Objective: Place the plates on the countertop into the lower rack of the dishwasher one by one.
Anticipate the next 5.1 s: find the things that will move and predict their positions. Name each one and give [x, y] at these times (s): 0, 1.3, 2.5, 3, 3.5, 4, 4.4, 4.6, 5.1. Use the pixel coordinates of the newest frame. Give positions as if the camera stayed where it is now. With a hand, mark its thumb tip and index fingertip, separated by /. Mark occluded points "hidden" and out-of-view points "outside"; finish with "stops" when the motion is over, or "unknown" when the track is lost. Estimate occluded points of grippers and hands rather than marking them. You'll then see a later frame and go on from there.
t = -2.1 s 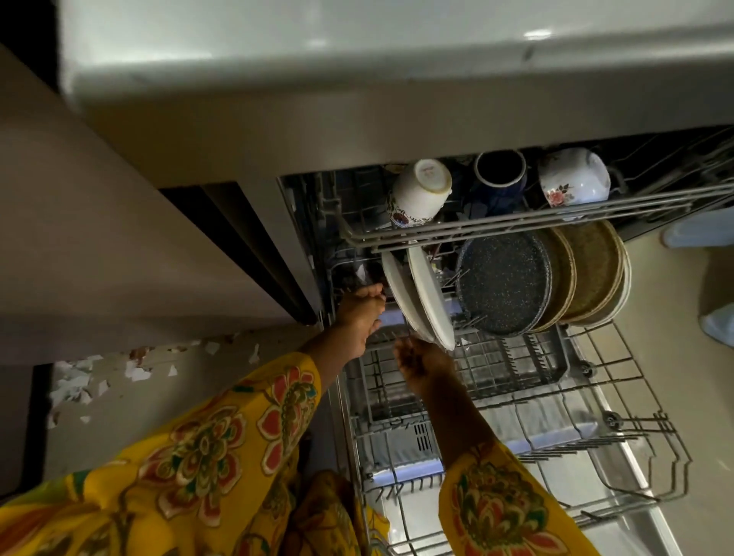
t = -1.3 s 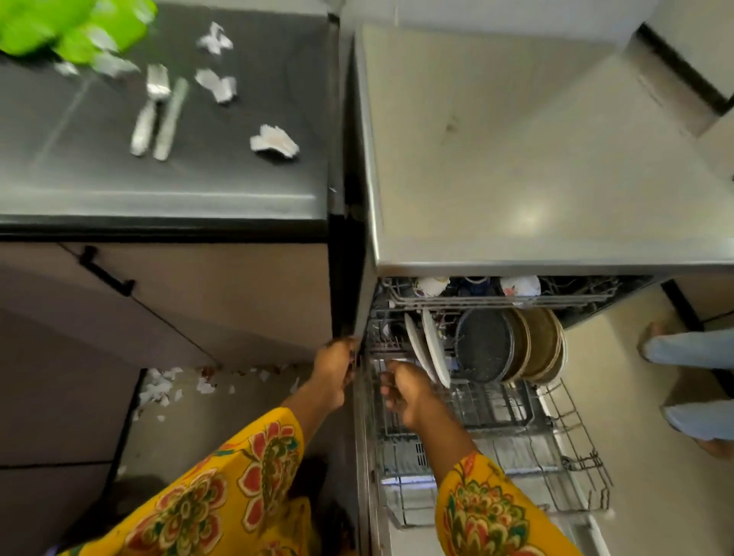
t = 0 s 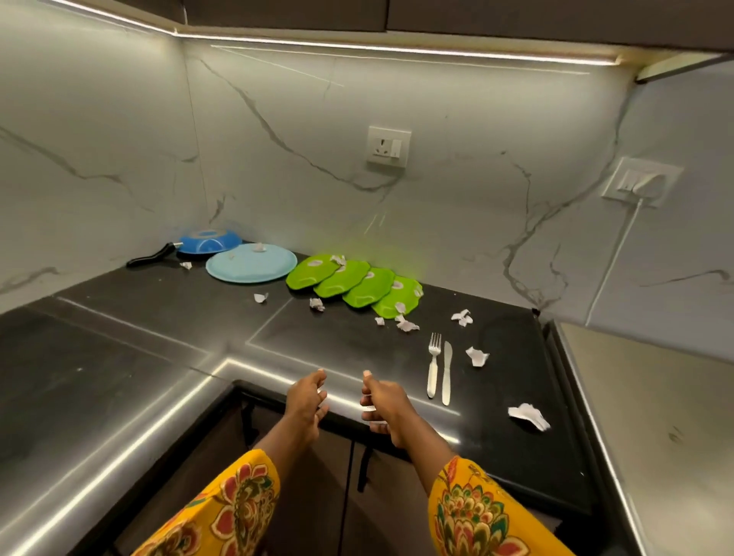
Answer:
green plastic plate: [312, 271] [312, 271] [314, 267] [306, 273] [310, 298] [373, 350] [446, 398] [510, 448] outside
left hand: [324, 372]/[325, 373] [247, 289]/[251, 297] [289, 264]/[295, 263] [284, 264]/[291, 264] [279, 287]/[283, 284] [333, 333]/[335, 332] [394, 370]/[401, 364] [440, 399]/[441, 401] [629, 551]/[626, 543]
right hand: [367, 370]/[359, 391] [272, 281]/[272, 294] [311, 277]/[323, 278] [315, 278]/[314, 275] [349, 304]/[343, 302] [419, 366]/[412, 350] [512, 433]/[504, 410] [601, 501]/[586, 471] outside

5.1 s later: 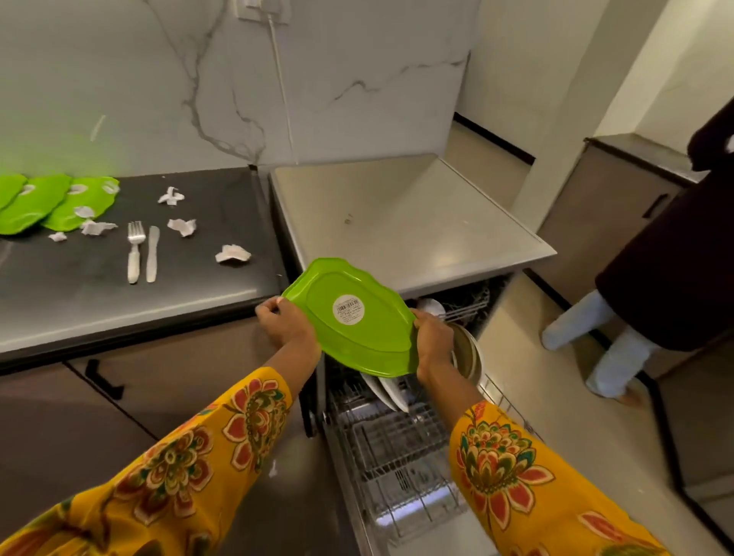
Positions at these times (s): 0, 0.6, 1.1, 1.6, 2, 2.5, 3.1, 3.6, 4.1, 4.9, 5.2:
green plastic plate: [351, 318] [458, 388] [467, 407] [487, 398] [509, 389] [510, 397] [499, 413] [505, 407] [493, 406] stops
left hand: [279, 302]/[281, 299] [400, 354]/[396, 351] [425, 378]/[418, 371] [456, 376]/[461, 366] [491, 376]/[489, 367] [490, 385]/[491, 381] [436, 417]/[438, 417] [448, 415]/[453, 412] [424, 410]/[428, 412] [185, 379]/[191, 376] [47, 362]/[53, 360]
right hand: [418, 319]/[407, 311] [511, 410]/[506, 411] [508, 439]/[510, 440] [519, 458]/[518, 447] [513, 402]/[529, 420] [532, 429]/[530, 418] [521, 437]/[520, 432] [524, 436]/[523, 431] [454, 434]/[453, 428] [226, 369]/[227, 371] [94, 343]/[98, 350]

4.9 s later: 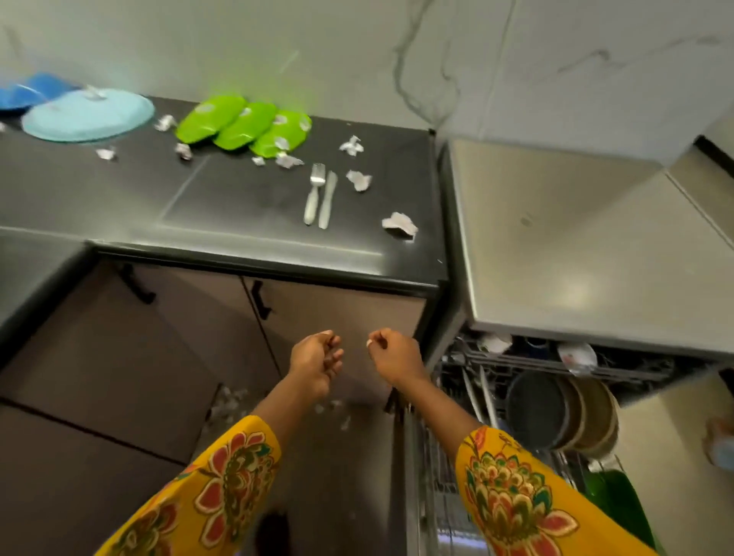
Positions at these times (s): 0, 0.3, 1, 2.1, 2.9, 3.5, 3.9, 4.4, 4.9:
green plastic plate: [210, 118] [210, 118] [210, 118] [205, 109] [181, 140] [269, 233] [390, 277] [570, 406] [618, 489]
left hand: [333, 336]/[340, 337] [237, 276]/[243, 278] [144, 206]/[147, 206] [165, 116]/[175, 128] [159, 161]/[157, 153] [226, 236]/[235, 229] [332, 252]/[339, 248] [488, 339]/[503, 347] [560, 421]/[556, 422]
right hand: [369, 341]/[367, 342] [274, 274]/[274, 280] [201, 204]/[208, 209] [204, 133]/[226, 132] [249, 149]/[241, 145] [347, 225]/[349, 235] [481, 288]/[473, 295] [644, 426]/[631, 419] [608, 483]/[590, 484]

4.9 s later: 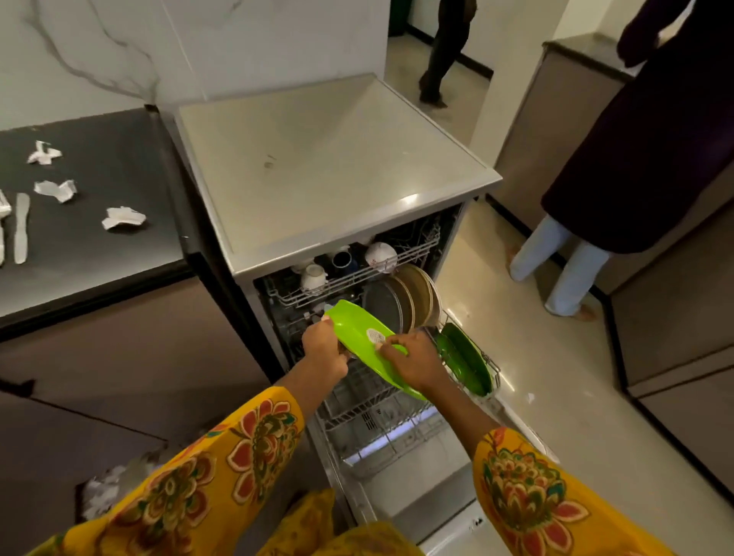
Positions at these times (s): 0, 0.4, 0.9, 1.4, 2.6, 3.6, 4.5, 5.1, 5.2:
green plastic plate: [372, 345] [395, 338] [440, 329] [444, 344] [443, 351] [442, 360] stops
left hand: [332, 319]/[338, 321] [373, 316]/[380, 313] [410, 319]/[415, 316] [372, 371]/[376, 370] [378, 369]/[384, 364] [169, 346]/[179, 340] outside outside outside
right hand: [373, 344]/[380, 351] [413, 366]/[417, 348] [460, 350]/[458, 341] [460, 359]/[459, 355] [449, 371]/[449, 373] [220, 352]/[229, 356] outside outside outside

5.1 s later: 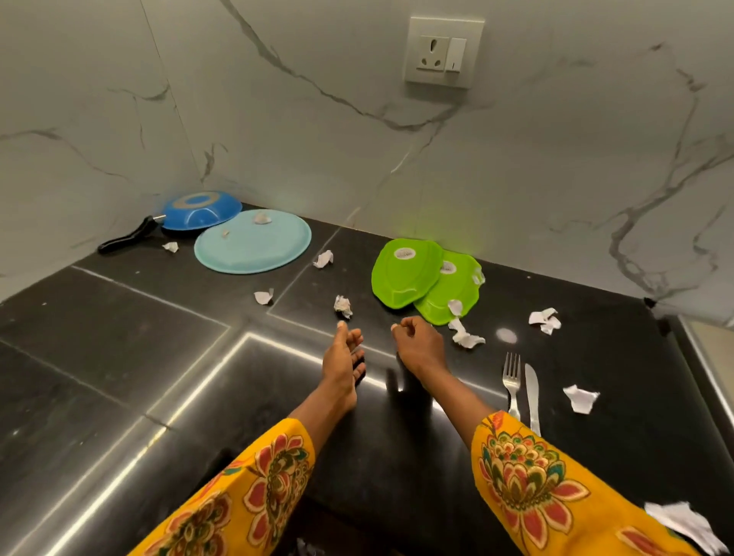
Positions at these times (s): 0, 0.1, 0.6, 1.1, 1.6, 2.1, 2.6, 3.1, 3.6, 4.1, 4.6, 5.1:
green plastic plate: [406, 272] [406, 272] [408, 271] [405, 275] [411, 316] [459, 449] outside outside hidden outside outside outside
left hand: [347, 323]/[366, 331] [355, 307]/[370, 316] [384, 254]/[393, 271] [387, 299]/[392, 280] [391, 354]/[393, 337] [405, 439]/[416, 437] outside outside outside outside outside outside
right hand: [393, 326]/[398, 327] [394, 311]/[402, 312] [413, 270]/[434, 265] [416, 286]/[440, 271] [446, 324]/[454, 308] [525, 469]/[512, 429] outside outside unknown

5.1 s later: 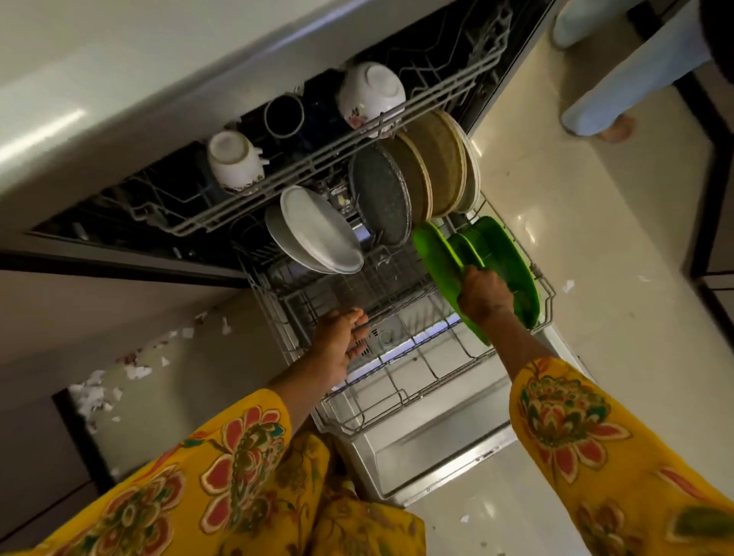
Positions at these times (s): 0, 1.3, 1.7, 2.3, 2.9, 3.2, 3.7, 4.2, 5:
green plastic plate: [447, 275] [439, 296] [426, 335] [426, 335] hidden hidden hidden hidden hidden
left hand: [358, 315]/[366, 313] [343, 328]/[348, 327] [298, 357]/[303, 359] outside unknown
right hand: [467, 288]/[468, 277] [432, 335]/[445, 296] [369, 376]/[396, 328] outside unknown

